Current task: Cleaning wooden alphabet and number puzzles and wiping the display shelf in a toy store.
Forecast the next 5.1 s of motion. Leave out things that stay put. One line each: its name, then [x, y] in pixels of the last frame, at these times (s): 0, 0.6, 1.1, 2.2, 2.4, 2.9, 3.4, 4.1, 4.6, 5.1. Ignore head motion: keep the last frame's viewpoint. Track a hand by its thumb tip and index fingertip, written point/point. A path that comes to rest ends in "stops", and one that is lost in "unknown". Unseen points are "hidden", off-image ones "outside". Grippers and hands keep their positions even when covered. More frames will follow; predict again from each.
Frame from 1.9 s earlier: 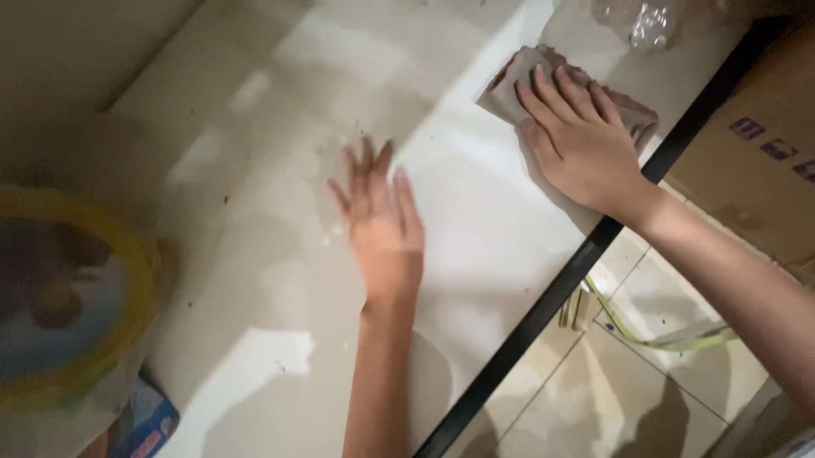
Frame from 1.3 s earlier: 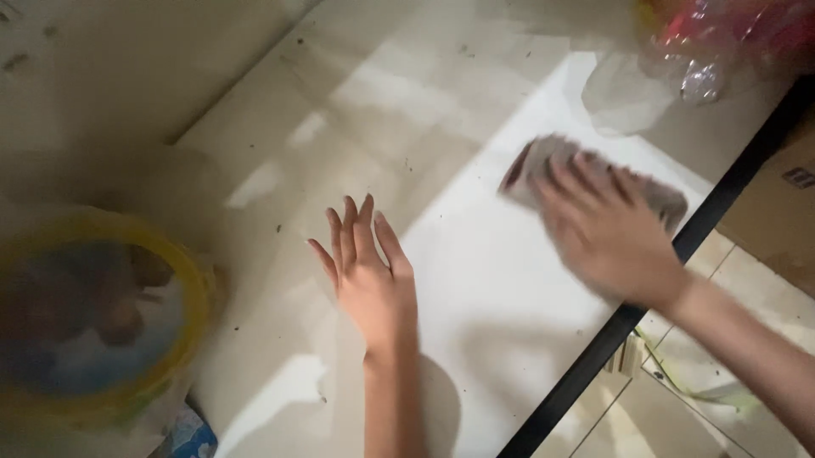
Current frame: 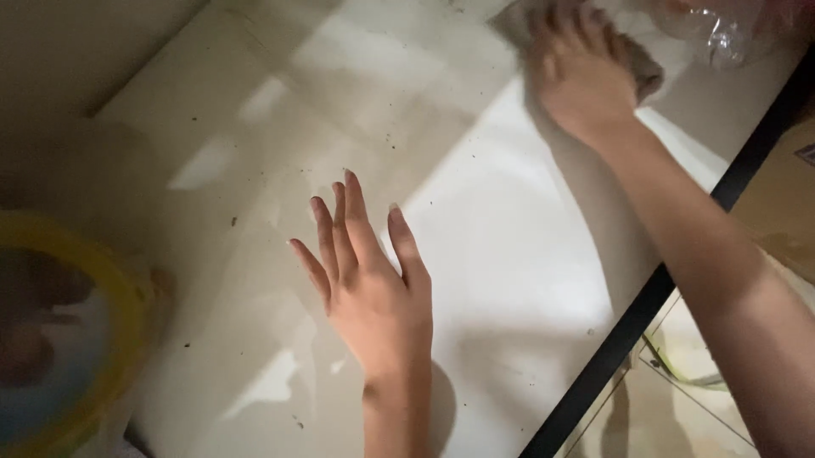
folded gray-brown cleaning cloth: [582, 48] outside outside outside [537, 54] outside outside outside outside outside
left hand: [389, 214]/[350, 181] [400, 206]/[354, 171] [425, 194]/[380, 150] [424, 22]/outside [407, 13]/outside outside outside outside outside outside
right hand: [536, 60]/[543, 23] [533, 14]/outside outside outside [519, 63]/[487, 26] outside outside outside [393, 29]/outside outside

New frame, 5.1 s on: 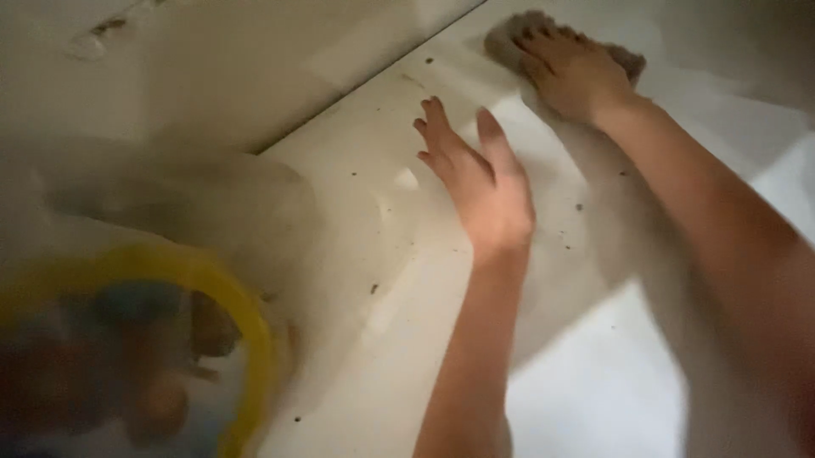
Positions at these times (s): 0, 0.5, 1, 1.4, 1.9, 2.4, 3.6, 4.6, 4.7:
folded gray-brown cleaning cloth: [567, 53] [456, 132] [448, 71] [469, 150] [545, 151] [594, 139] [484, 72] [493, 357] [574, 316]
left hand: [487, 114]/[430, 97] [505, 116]/[441, 90] [550, 109]/[480, 74] [611, 180]/[564, 87] [652, 264]/[621, 175] [374, 240]/[342, 196] [388, 248]/[373, 206] [389, 243]/[385, 200] [385, 244]/[381, 202]
right hand: [530, 61]/[524, 34] [503, 76]/[497, 40] [486, 153]/[476, 115] [457, 240]/[438, 198] [571, 160]/[564, 145] [561, 145]/[542, 128] [449, 70]/[435, 38] [520, 353]/[484, 350] [616, 283]/[570, 280]

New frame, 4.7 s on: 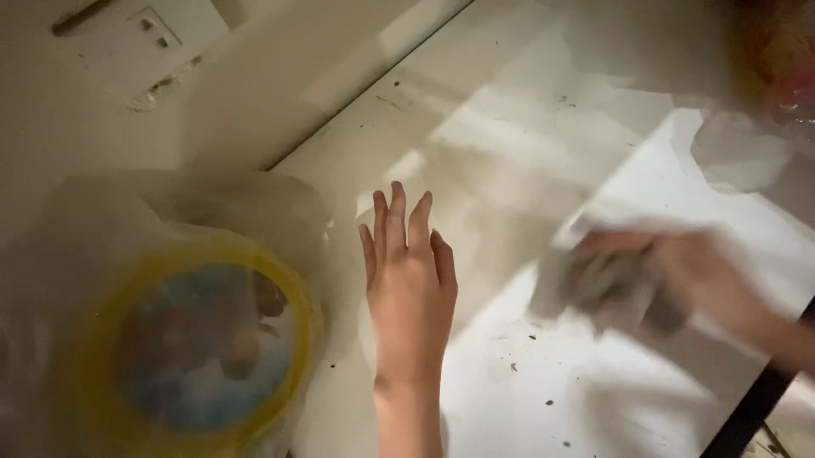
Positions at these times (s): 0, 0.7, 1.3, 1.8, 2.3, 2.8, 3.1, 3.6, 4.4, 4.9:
folded gray-brown cleaning cloth: [618, 282] [485, 147] [496, 406] [428, 130] [362, 131] [580, 209] [565, 111] [504, 205] [690, 166] [640, 217]
left hand: [432, 234]/[423, 197] [425, 236]/[404, 194] [417, 230]/[388, 185] [416, 223]/[386, 179] [417, 222]/[387, 180] [406, 221]/[379, 187] [407, 222]/[383, 188] [439, 231]/[423, 201] [432, 249]/[404, 223] [484, 256]/[459, 223]
right hand: [651, 242]/[606, 250] [449, 177]/[432, 155] [492, 444]/[464, 440] [430, 148]/[415, 116] [359, 178]/[348, 151] [568, 172]/[530, 177] [553, 139]/[536, 100] [466, 257]/[446, 221] [671, 186]/[643, 172] [587, 246]/[570, 210]

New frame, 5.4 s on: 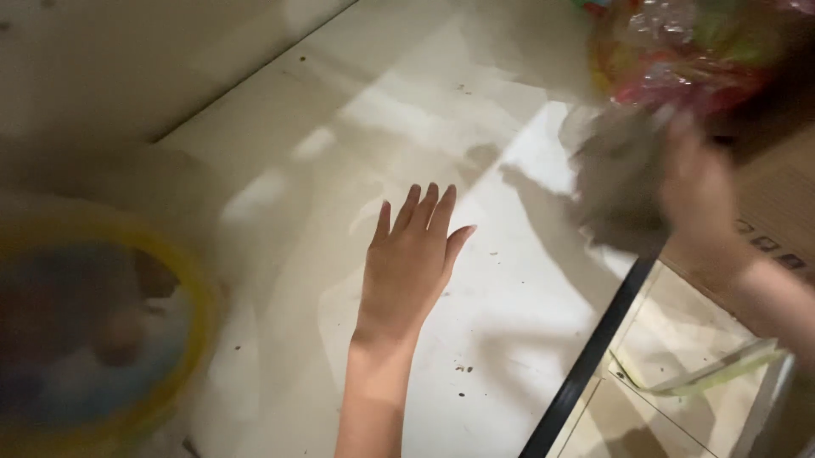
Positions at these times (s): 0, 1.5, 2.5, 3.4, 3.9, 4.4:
folded gray-brown cleaning cloth: [627, 176] [607, 228] [535, 282] [536, 251] [429, 298] [375, 381]
left hand: [472, 230]/[448, 190] [558, 299]/[558, 250] [555, 279]/[553, 233] [477, 252]/[484, 216] [401, 296]/[408, 263] [369, 391]/[378, 353]
right hand: [664, 145]/[644, 136] [564, 238]/[559, 199] [551, 276]/[548, 260] [470, 256]/[475, 219] [337, 332]/[361, 270] [311, 429]/[311, 369]

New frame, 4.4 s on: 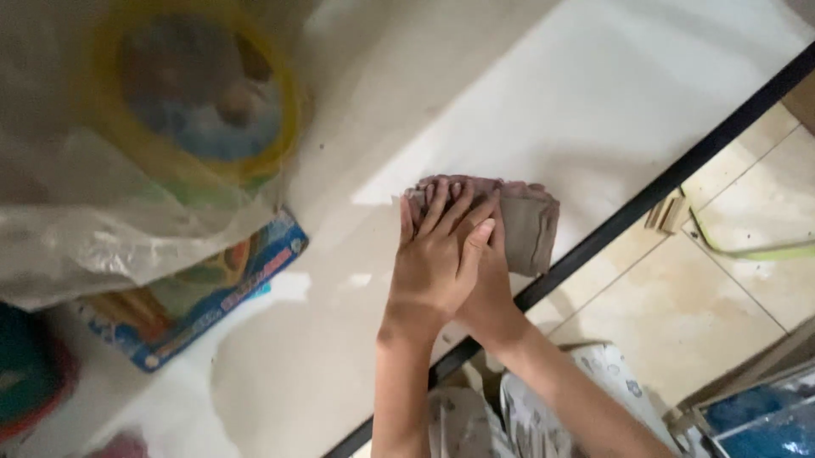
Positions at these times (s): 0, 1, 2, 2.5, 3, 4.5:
folded gray-brown cleaning cloth: [486, 223] [403, 101] [399, 226] [424, 312] [451, 374] [542, 279]
left hand: [485, 226]/[491, 198] [362, 193]/[362, 152] [411, 238]/[409, 205] [445, 327]/[432, 289] [470, 396]/[455, 353] [550, 336]/[548, 292]
right hand: [416, 259]/[421, 203] [359, 166]/[336, 131] [371, 268]/[346, 227] [409, 350]/[373, 316] [443, 405]/[405, 363] [487, 322]/[493, 281]

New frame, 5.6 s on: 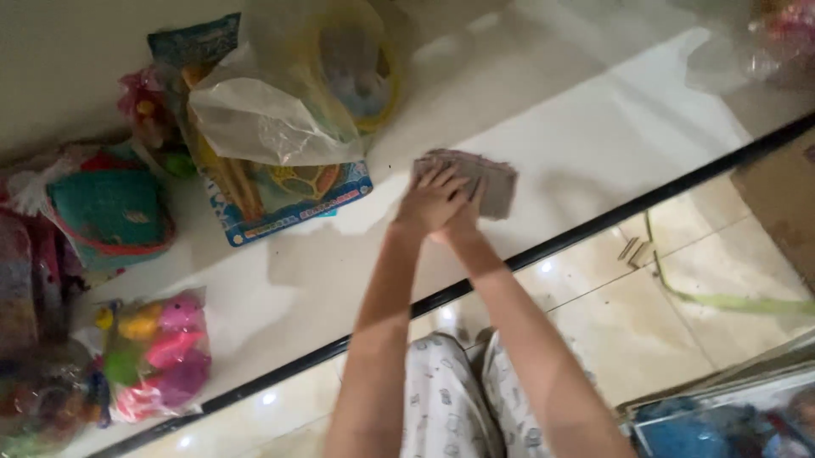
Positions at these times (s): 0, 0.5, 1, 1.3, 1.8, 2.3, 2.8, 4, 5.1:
folded gray-brown cleaning cloth: [466, 182] [422, 207] [418, 263] [412, 280] [414, 293] [410, 287] [449, 271] [619, 185] [525, 148]
left hand: [450, 207]/[462, 187] [420, 238]/[422, 221] [432, 288]/[417, 263] [431, 306]/[414, 279] [435, 316]/[416, 294] [434, 317]/[415, 294] [483, 301]/[463, 280] [655, 218]/[643, 190] [518, 176]/[503, 159]
right hand: [415, 219]/[423, 176] [382, 255]/[382, 214] [391, 311]/[372, 281] [394, 331]/[371, 301] [401, 344]/[378, 318] [407, 337]/[381, 312] [400, 332]/[385, 308] [596, 217]/[610, 189] [489, 181]/[481, 148]

